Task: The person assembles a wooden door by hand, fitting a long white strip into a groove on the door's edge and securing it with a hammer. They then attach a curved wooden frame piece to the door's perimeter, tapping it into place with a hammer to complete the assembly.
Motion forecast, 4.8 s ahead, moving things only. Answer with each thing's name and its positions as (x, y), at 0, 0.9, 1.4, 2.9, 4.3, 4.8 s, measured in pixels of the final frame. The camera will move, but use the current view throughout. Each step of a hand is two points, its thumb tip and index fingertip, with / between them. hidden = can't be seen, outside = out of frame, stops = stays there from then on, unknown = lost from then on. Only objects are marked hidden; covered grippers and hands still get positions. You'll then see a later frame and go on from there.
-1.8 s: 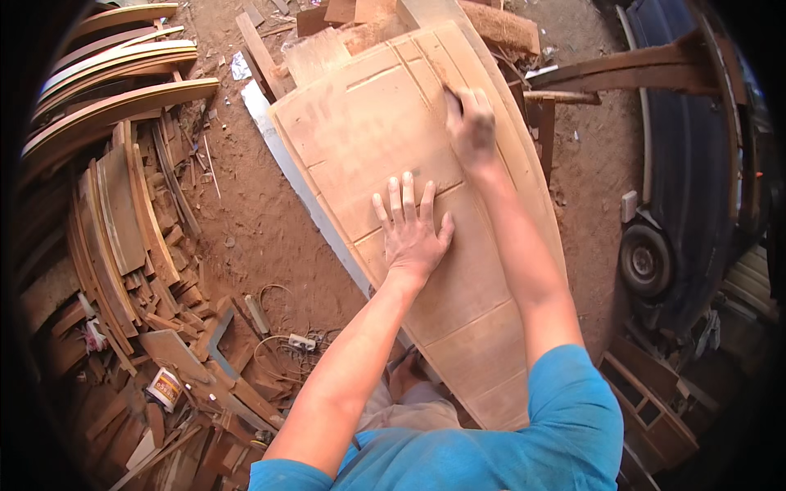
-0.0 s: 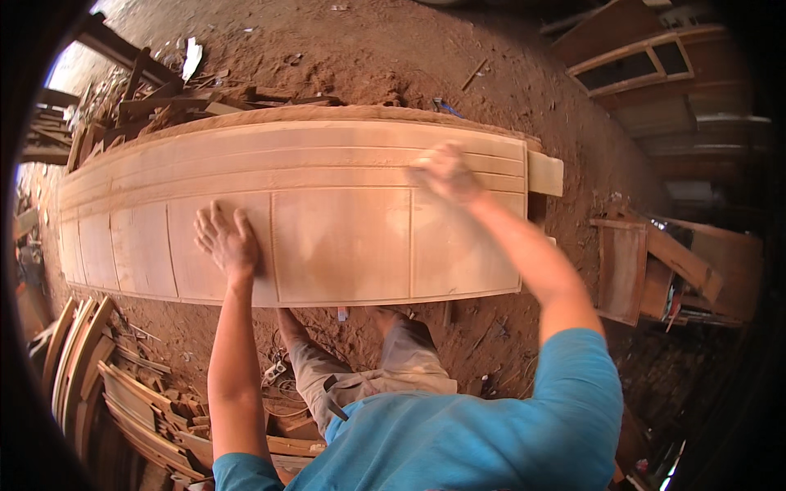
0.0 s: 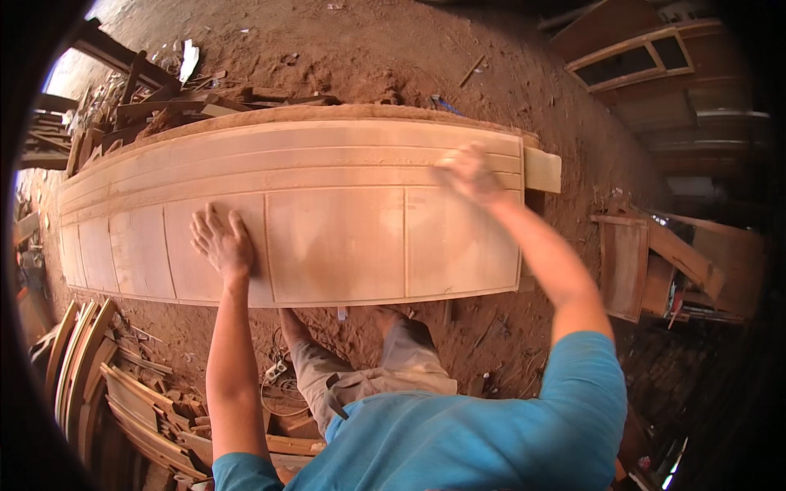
small folded piece of sandpaper: (442, 172) (474, 161) (488, 163) (93, 191) (66, 203) (66, 205)
left hand: (233, 211)/(205, 203) (234, 220)/(208, 210) (238, 225)/(212, 214) (95, 226)/(86, 228) unknown
right hand: (444, 170)/(439, 165) (470, 161)/(469, 155) (479, 160)/(476, 155) (92, 193)/(92, 190) (68, 204)/(68, 202) (67, 206)/(67, 203)

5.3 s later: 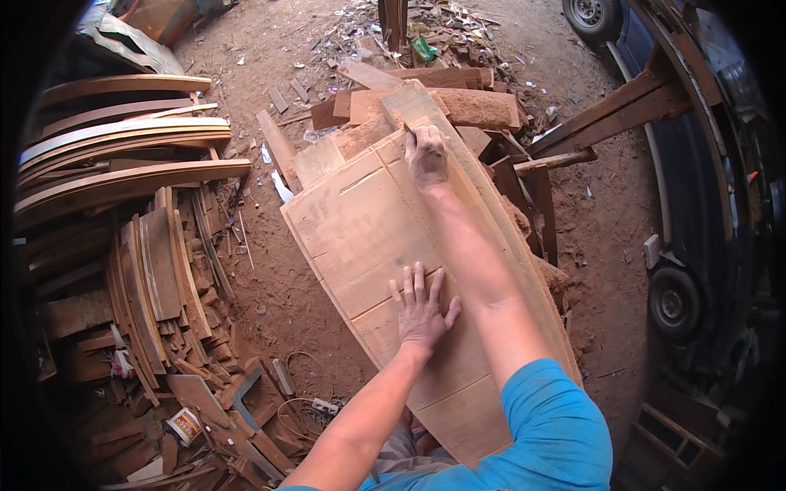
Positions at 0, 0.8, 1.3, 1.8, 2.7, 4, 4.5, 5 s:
small folded piece of sandpaper: (410, 134) (400, 136) (341, 165) (440, 131) (452, 163) (564, 367) stops
left hand: (457, 302)/(439, 271) (458, 300)/(441, 270) (457, 304)/(441, 271) (456, 301)/(440, 270) (452, 299)/(435, 269) (446, 288)/(429, 259) (436, 292)/(422, 264) (541, 450)/(552, 433)
right hand: (409, 135)/(414, 136) (413, 128)/(403, 130) (351, 156)/(350, 155) (440, 134)/(446, 130) (451, 163)/(455, 161) (554, 356)/(556, 353) (560, 362)/(559, 357) (564, 375)/(566, 372)

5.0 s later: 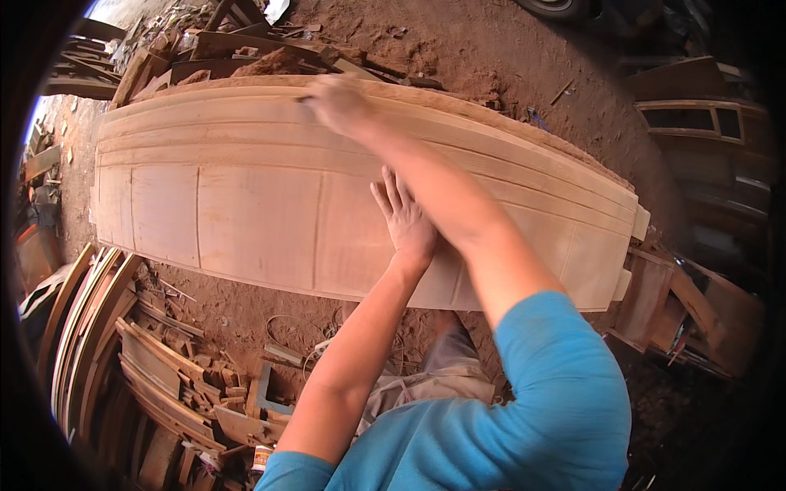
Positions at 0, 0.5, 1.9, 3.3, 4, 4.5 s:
small folded piece of sandpaper: (306, 101) (392, 110) (623, 185) (448, 343) (468, 353) (515, 324)
left hand: (436, 202)/(411, 169) (445, 182)/(420, 153) (456, 183)/(414, 163) (439, 340)/(441, 327) (463, 355)/(468, 337) (511, 334)/(499, 313)
right hand: (317, 104)/(320, 100) (420, 110)/(420, 113) (616, 184)/(613, 179) (445, 361)/(449, 340) (469, 360)/(461, 351) (513, 328)/(516, 316)

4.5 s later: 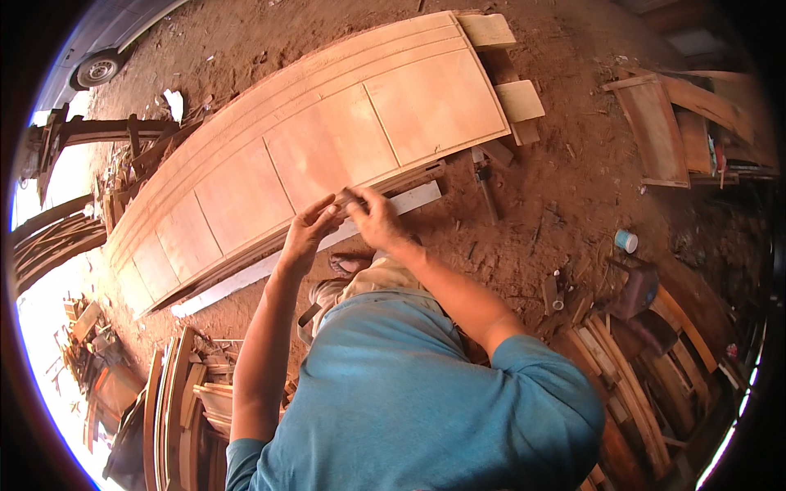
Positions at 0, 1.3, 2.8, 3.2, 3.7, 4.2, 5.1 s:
grooved wooden door panel: (289, 145) (289, 145) (289, 145) (289, 145) (289, 145) (289, 145) (244, 164)
small folded piece of sandpaper: (350, 200) (369, 92) (179, 334) (216, 349) (252, 371) (307, 426) hidden
left hand: (330, 209)/(333, 199) (282, 297)/(278, 296) (200, 316)/(209, 301) (207, 356)/(213, 340) (254, 370)/(260, 367) (296, 420)/(313, 416) (206, 271)/(216, 269)
right hand: (349, 204)/(351, 193) (369, 98)/(376, 101) (172, 341)/(170, 325) (200, 343)/(205, 336) (221, 350)/(223, 332) (251, 273)/(257, 257) (346, 181)/(371, 188)

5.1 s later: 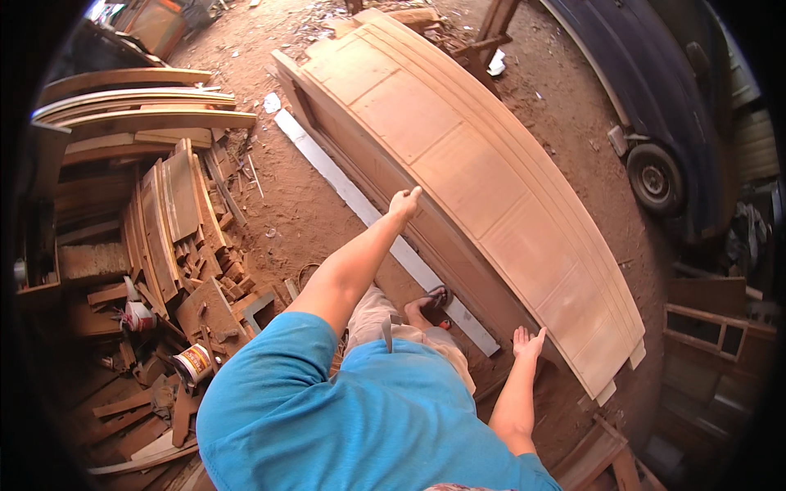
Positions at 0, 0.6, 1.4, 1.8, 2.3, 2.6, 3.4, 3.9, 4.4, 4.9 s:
grooved wooden door panel: (497, 190) (494, 193) (461, 220) (447, 240) (462, 242) (483, 219) (502, 197) (471, 206) (486, 201) (496, 195)
left hand: (417, 190)/(412, 196) (431, 181)/(426, 188) (401, 221)/(401, 225) (380, 240)/(381, 241) (391, 221)/(393, 226) (442, 167)/(432, 184) (502, 152)/(489, 117) (492, 193)/(470, 148) (500, 163)/(482, 132) (526, 140)/(510, 126)
right hand: (547, 324)/(531, 333) (552, 323)/(543, 322) (526, 356)/(519, 355) (510, 379)/(504, 376) (553, 401)/(543, 397) (598, 385)/(581, 386) (609, 323)/(622, 322) (601, 353)/(616, 353) (590, 309)/(603, 310) (592, 251)/(598, 258)

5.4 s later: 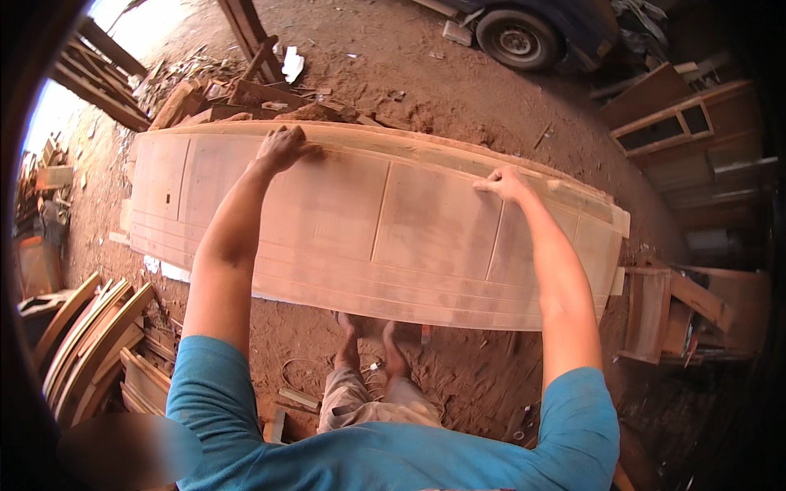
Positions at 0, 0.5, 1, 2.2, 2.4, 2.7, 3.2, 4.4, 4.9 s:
grooved wooden door panel: (375, 227) (421, 243) (433, 245) (374, 217) (369, 214) (372, 212) (371, 207) (361, 182) (361, 182)
left hand: (318, 147)/(300, 140) (298, 144)/(287, 138) (245, 218)/(218, 217) (240, 250)/(248, 254) (247, 249)/(257, 256) (244, 263)/(250, 272) (255, 265)/(255, 278) (275, 337)/(284, 340) (214, 349)/(221, 351)
right hand: (475, 187)/(491, 190) (469, 186)/(487, 188) (545, 253)/(561, 251) (562, 288)/(554, 286) (566, 284)/(558, 285) (560, 292)/(552, 307) (547, 286)/(542, 299) (492, 298)/(493, 305) (425, 332)/(430, 333)

